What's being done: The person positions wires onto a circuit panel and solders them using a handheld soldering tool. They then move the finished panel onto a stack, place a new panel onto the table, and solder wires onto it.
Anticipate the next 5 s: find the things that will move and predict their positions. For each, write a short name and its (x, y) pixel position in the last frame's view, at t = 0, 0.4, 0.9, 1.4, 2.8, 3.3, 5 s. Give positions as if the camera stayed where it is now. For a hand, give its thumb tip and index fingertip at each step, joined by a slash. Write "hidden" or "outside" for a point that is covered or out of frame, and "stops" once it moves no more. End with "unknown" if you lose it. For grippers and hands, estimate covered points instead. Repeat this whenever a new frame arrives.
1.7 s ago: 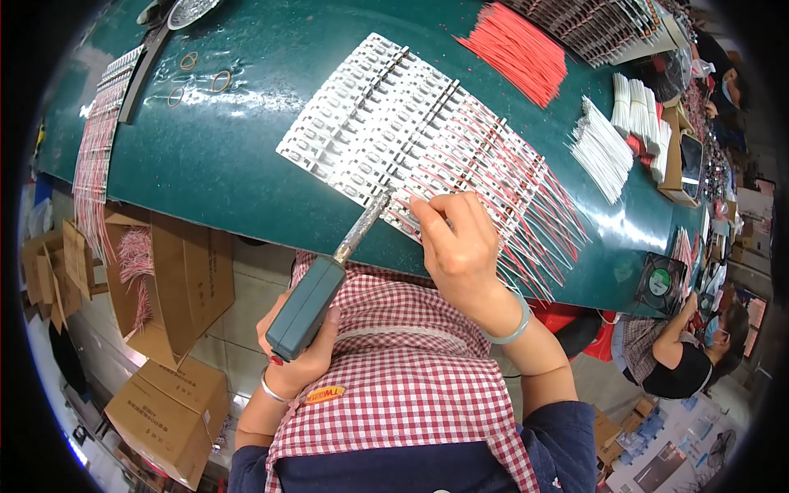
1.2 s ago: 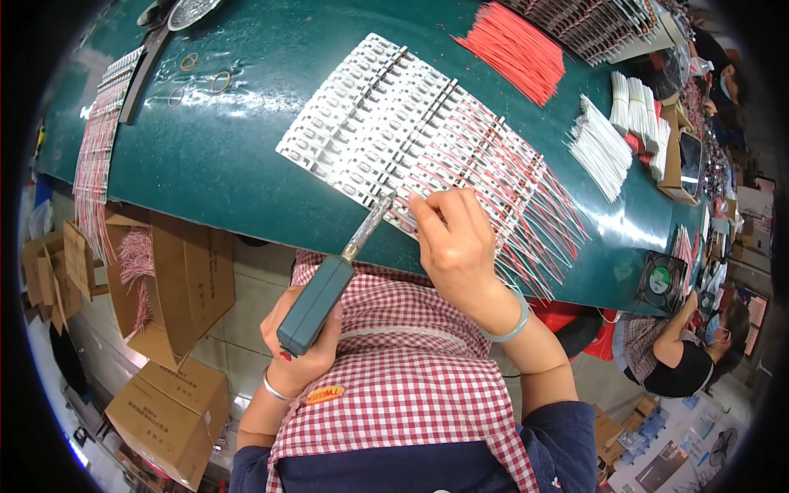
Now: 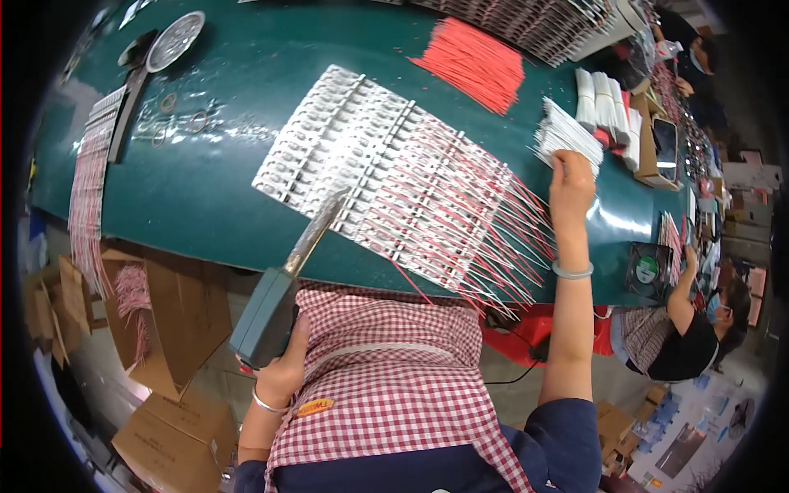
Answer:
dark green soldering gun: (272, 299) (263, 304) (255, 302) (292, 314) (309, 314) (299, 314) (306, 323)
small bunch of white wires: (561, 154) (568, 152) (444, 209) (389, 236) (395, 236) (393, 235) (390, 244)
left hand: (299, 321)/(285, 298) (292, 323)/(277, 300) (293, 334)/(272, 303) (312, 339)/(301, 324) (317, 333)/(308, 322) (315, 334)/(304, 322) (316, 338)/(309, 330)
right hand: (556, 157)/(557, 155) (560, 159)/(554, 153) (454, 214)/(442, 202) (391, 246)/(379, 234) (397, 251)/(386, 232) (397, 250)/(385, 231) (388, 250)/(377, 238)

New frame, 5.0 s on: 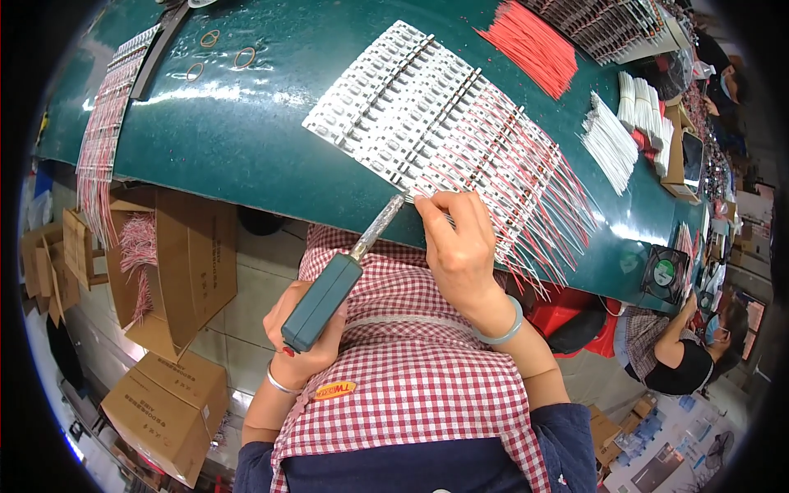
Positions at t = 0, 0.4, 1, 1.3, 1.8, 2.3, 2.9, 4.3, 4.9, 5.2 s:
dark green soldering gun: (332, 285) (334, 282) (310, 278) (293, 261) (251, 231) (242, 218) (228, 202) (255, 289) (288, 292) (287, 293)
small bunch of white wires: (434, 208) (435, 208) (436, 207) (475, 188) (606, 148) (600, 155) (622, 135) (392, 185) (384, 183) (383, 184)
left hand: (340, 303)/(334, 293) (342, 302)/(334, 292) (333, 304)/(322, 286) (324, 289)/(308, 265) (289, 258)/(263, 229) (282, 244)/(259, 217) (275, 233)/(235, 194) (289, 312)/(264, 279) (302, 309)/(292, 295) (299, 308)/(291, 295)

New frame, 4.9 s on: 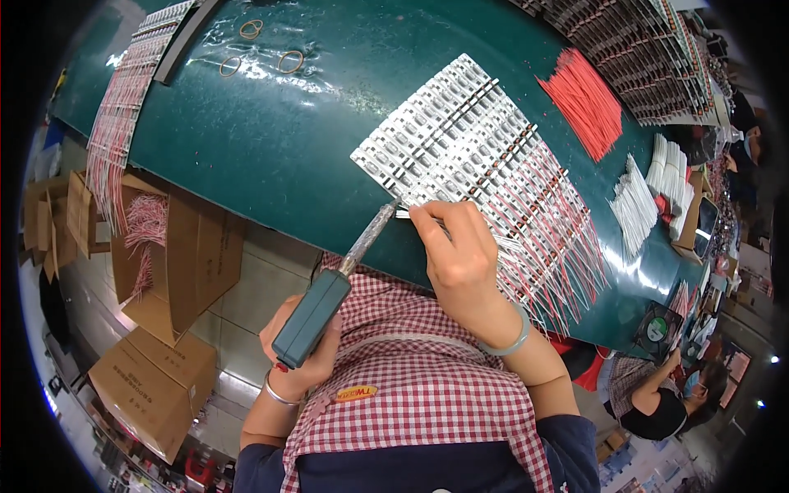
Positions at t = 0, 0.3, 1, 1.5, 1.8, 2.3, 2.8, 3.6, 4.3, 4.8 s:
dark green soldering gun: (320, 302) (321, 304) (320, 308) (301, 310) (274, 278) (324, 300) (328, 299) (321, 305) (324, 297) (338, 291)
small bunch of white wires: (434, 219) (434, 220) (434, 221) (433, 221) (435, 219) (441, 216) (440, 216) (448, 212) stops
left hand: (332, 319)/(325, 307) (331, 319)/(326, 308) (332, 322)/(327, 311) (325, 326)/(315, 309) (313, 331)/(289, 280) (341, 327)/(331, 309) (341, 319)/(332, 304) (338, 321)/(329, 308) (341, 318)/(332, 302) (346, 308)/(342, 294)

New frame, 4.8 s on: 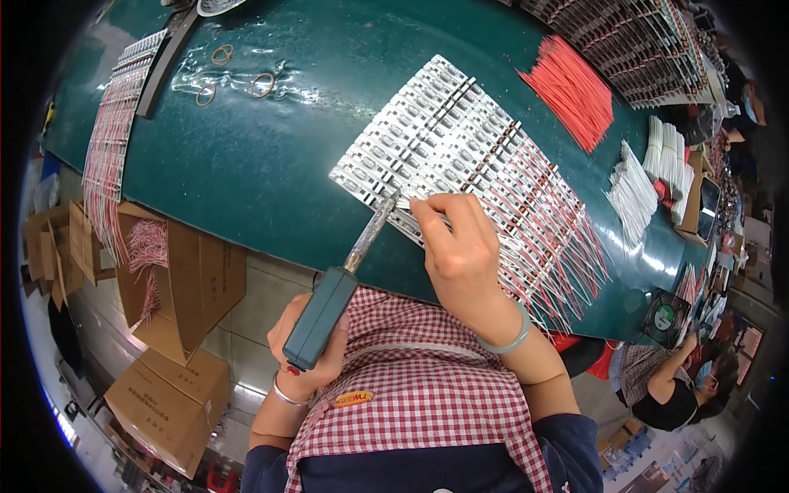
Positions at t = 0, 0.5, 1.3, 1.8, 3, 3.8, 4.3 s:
dark green soldering gun: (329, 301) (318, 306) (332, 294) (330, 297) (336, 284) (329, 287) (345, 275)
small bunch of white wires: (436, 211) (434, 212) (442, 200) (440, 199) hidden (450, 194) (456, 185)
left hand: (339, 317)/(333, 304) (337, 325)/(327, 308) (345, 313)/(337, 296) (346, 313)/(337, 298) (351, 304)/(342, 284) (348, 306)/(337, 289) (356, 297)/(345, 277)

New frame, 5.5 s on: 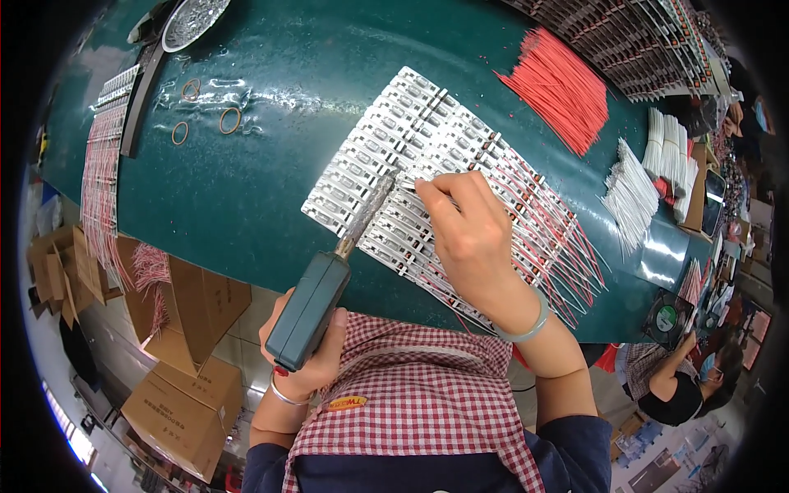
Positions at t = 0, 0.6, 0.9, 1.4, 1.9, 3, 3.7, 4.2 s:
dark green soldering gun: (318, 291) (326, 288) (299, 306) (319, 277) (331, 269) (331, 270) (315, 270) (332, 258)
small bunch of white wires: (439, 192) (437, 192) (439, 191) (442, 186) (443, 186) (443, 184) (451, 175) (449, 173)
left hand: (339, 312)/(326, 293) (339, 313)/(330, 296) (326, 320)/(313, 298) (338, 302)/(325, 282) (343, 299)/(332, 281) (340, 301)/(331, 283) (336, 301)/(319, 277) (345, 291)/(334, 269)
right hand: (434, 211)/(427, 185) (433, 211)/(427, 183) (435, 212)/(429, 184) (441, 204)/(433, 177) (440, 199)/(432, 176) (438, 200)/(432, 176) (450, 183)/(443, 168) (445, 184)/(438, 167)

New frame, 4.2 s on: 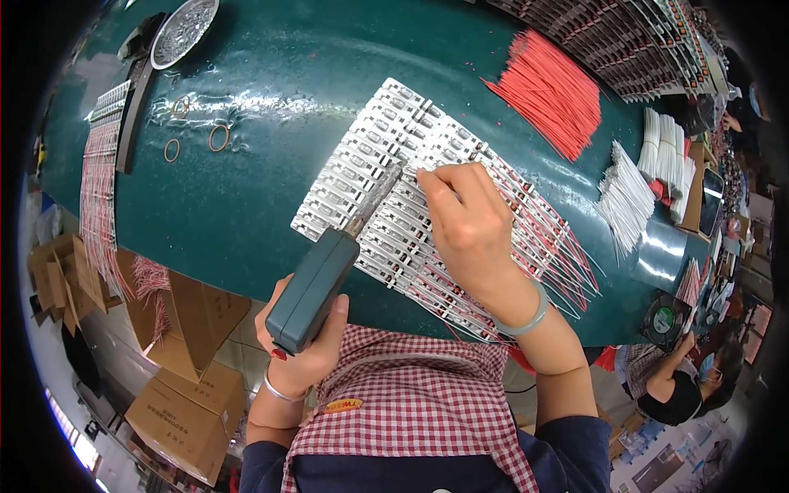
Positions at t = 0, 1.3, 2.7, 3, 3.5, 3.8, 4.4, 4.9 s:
dark green soldering gun: (324, 269) (323, 266) (321, 261) (335, 248) (343, 240) (324, 252) (344, 231) (352, 225)
small bunch of white wires: (439, 182) (443, 175) (446, 171) (449, 161) (449, 161) (449, 161) (457, 150) (455, 148)
left hand: (338, 300)/(327, 279) (338, 299)/(327, 276) (339, 295)/(324, 270) (348, 282)/(336, 259) (353, 274)/(345, 256) (346, 287)/(334, 267) (354, 268)/(347, 247) (358, 261)/(352, 246)
right hand: (435, 192)/(427, 176) (442, 184)/(434, 169) (442, 184)/(436, 166) (447, 173)/(441, 156) (445, 175)/(439, 156) (445, 177)/(438, 157) (455, 167)/(448, 150) (454, 165)/(449, 151)

